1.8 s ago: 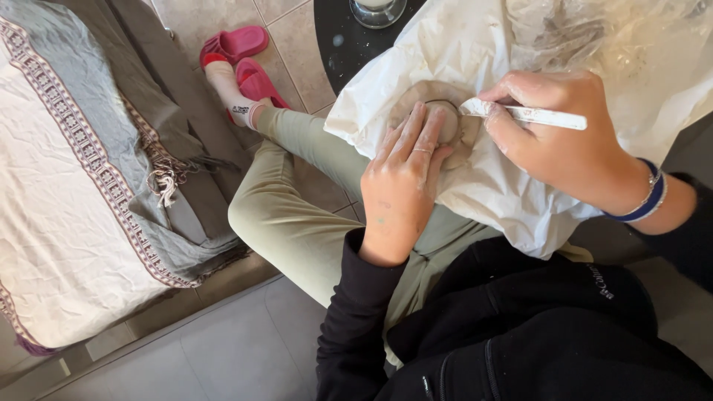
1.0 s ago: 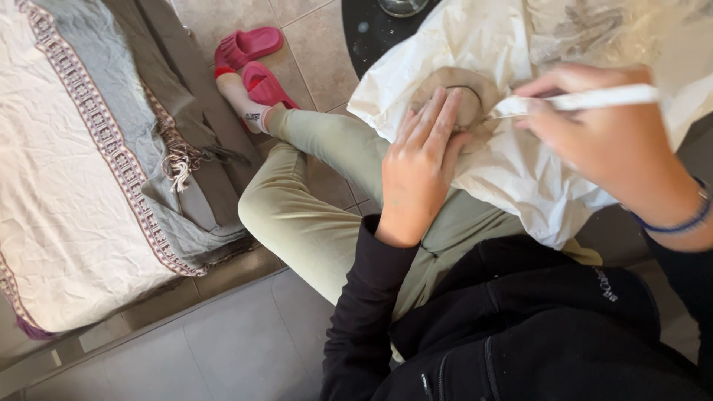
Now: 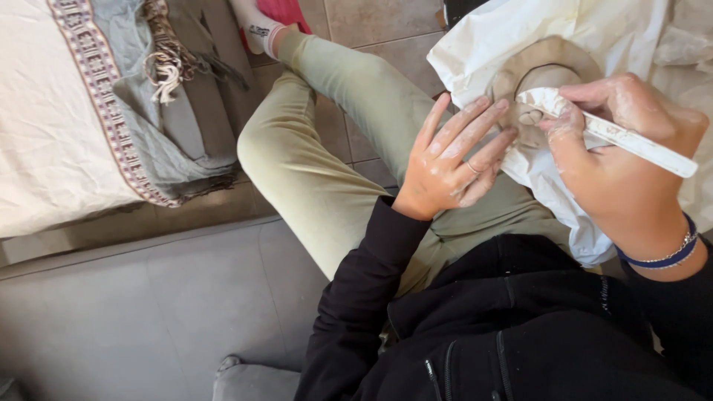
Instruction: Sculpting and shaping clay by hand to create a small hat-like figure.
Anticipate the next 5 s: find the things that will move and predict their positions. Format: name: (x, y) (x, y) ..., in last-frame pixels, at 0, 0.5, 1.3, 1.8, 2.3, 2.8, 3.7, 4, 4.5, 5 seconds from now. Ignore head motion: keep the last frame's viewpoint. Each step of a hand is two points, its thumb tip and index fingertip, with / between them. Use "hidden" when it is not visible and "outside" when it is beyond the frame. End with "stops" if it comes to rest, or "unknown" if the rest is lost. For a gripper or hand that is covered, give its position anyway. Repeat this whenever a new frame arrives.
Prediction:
white plastic knife: (602, 129) (578, 124) (604, 134) (631, 157) (629, 171) (624, 168) (669, 173) (666, 158) (639, 160) (640, 151)
left hand: (491, 154)/(510, 128) (486, 154)/(512, 124) (471, 146)/(517, 120) (478, 143)/(524, 121) (466, 147)/(511, 123) (457, 151)/(510, 127) (459, 150)/(513, 128) (466, 141)/(516, 124) (504, 170)/(529, 144) (543, 189)/(556, 152)
right hand: (572, 102)/(571, 103) (556, 100)/(556, 102) (557, 122)/(555, 110) (565, 153)/(570, 133) (559, 168)/(557, 140) (567, 174)/(542, 143) (606, 182)/(573, 159) (622, 174)/(589, 156) (636, 182)/(601, 169) (635, 177)/(600, 171)

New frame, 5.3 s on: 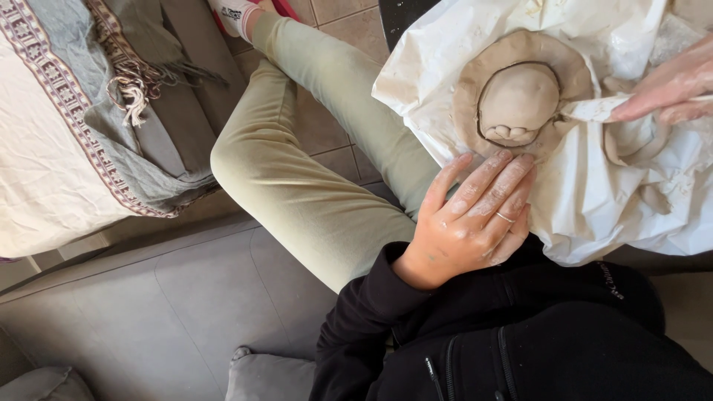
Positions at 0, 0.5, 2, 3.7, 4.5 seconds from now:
white plastic knife: (657, 105) (709, 100) outside stops
small hollow clay dome: (518, 102) (518, 102) (518, 102) (508, 100) (503, 98)
flat clay brim ring: (524, 46) (524, 46) (504, 24) (650, 59) (708, 24)
left hand: (520, 202)/(532, 169) (482, 172)/(494, 124) (450, 112)/(439, 46) (536, 143)/(526, 47) (542, 129)/(525, 85)
right hand: (631, 124)/(609, 122) (659, 55)/(617, 44) (542, 20)/(509, 6) outside/(694, 19) (568, 131)/(542, 78)

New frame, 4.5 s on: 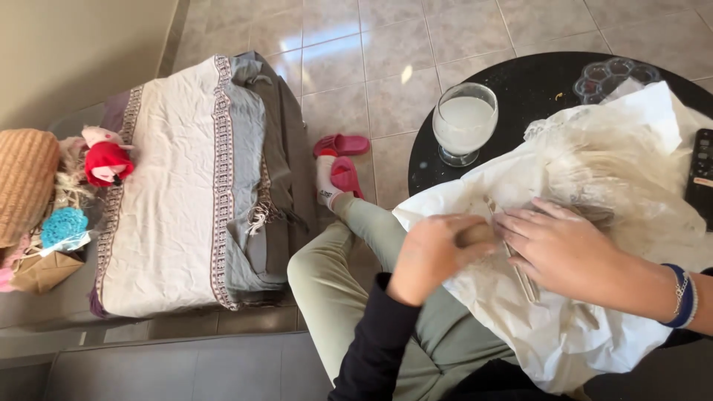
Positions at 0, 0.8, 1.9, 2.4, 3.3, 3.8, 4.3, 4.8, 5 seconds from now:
small hollow clay dome: (475, 235) (543, 255) (676, 329) outside outside outside outside outside outside
flat clay brim ring: (579, 215) hidden (546, 209) stops
left hand: (488, 248)/(479, 222) (523, 279)/(516, 206) (686, 372)/(673, 311) outside outside outside outside outside outside
right hand: (514, 262)/(496, 227) (542, 301)/(559, 268) outside outside/(705, 379) outside outside outside outside outside

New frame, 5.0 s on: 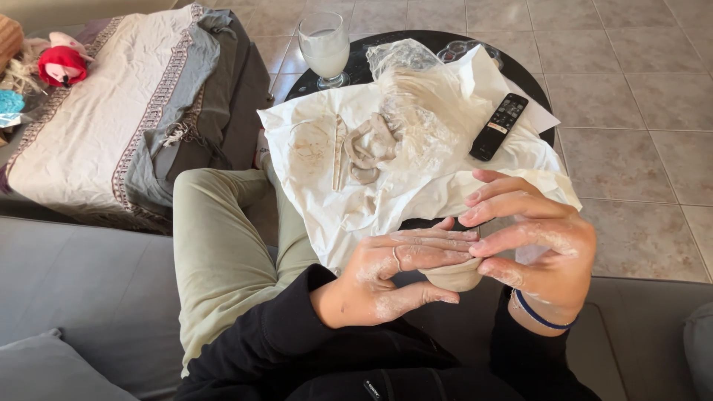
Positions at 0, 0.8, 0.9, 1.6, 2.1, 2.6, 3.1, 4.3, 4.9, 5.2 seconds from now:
small hollow clay dome: (453, 265) (441, 245) (440, 245) (426, 238) (411, 206) (412, 200) (426, 201) (443, 209) (434, 197) (449, 211)
left hand: (452, 303)/(465, 260) (439, 290)/(450, 234) (436, 290)/(447, 233) (418, 281)/(424, 230) (424, 248)/(418, 196) (410, 217)/(410, 180) (408, 206)/(411, 171) (435, 244)/(430, 178) (386, 189)/(438, 171) (412, 238)/(430, 173)
right hand: (474, 271)/(481, 246) (477, 243)/(485, 221) (477, 240)/(484, 218) (467, 232)/(471, 223) (440, 251)/(430, 149) (434, 224)/(424, 165) (434, 226)/(440, 167) (462, 241)/(474, 184) (409, 234)/(440, 203) (425, 250)/(457, 203)

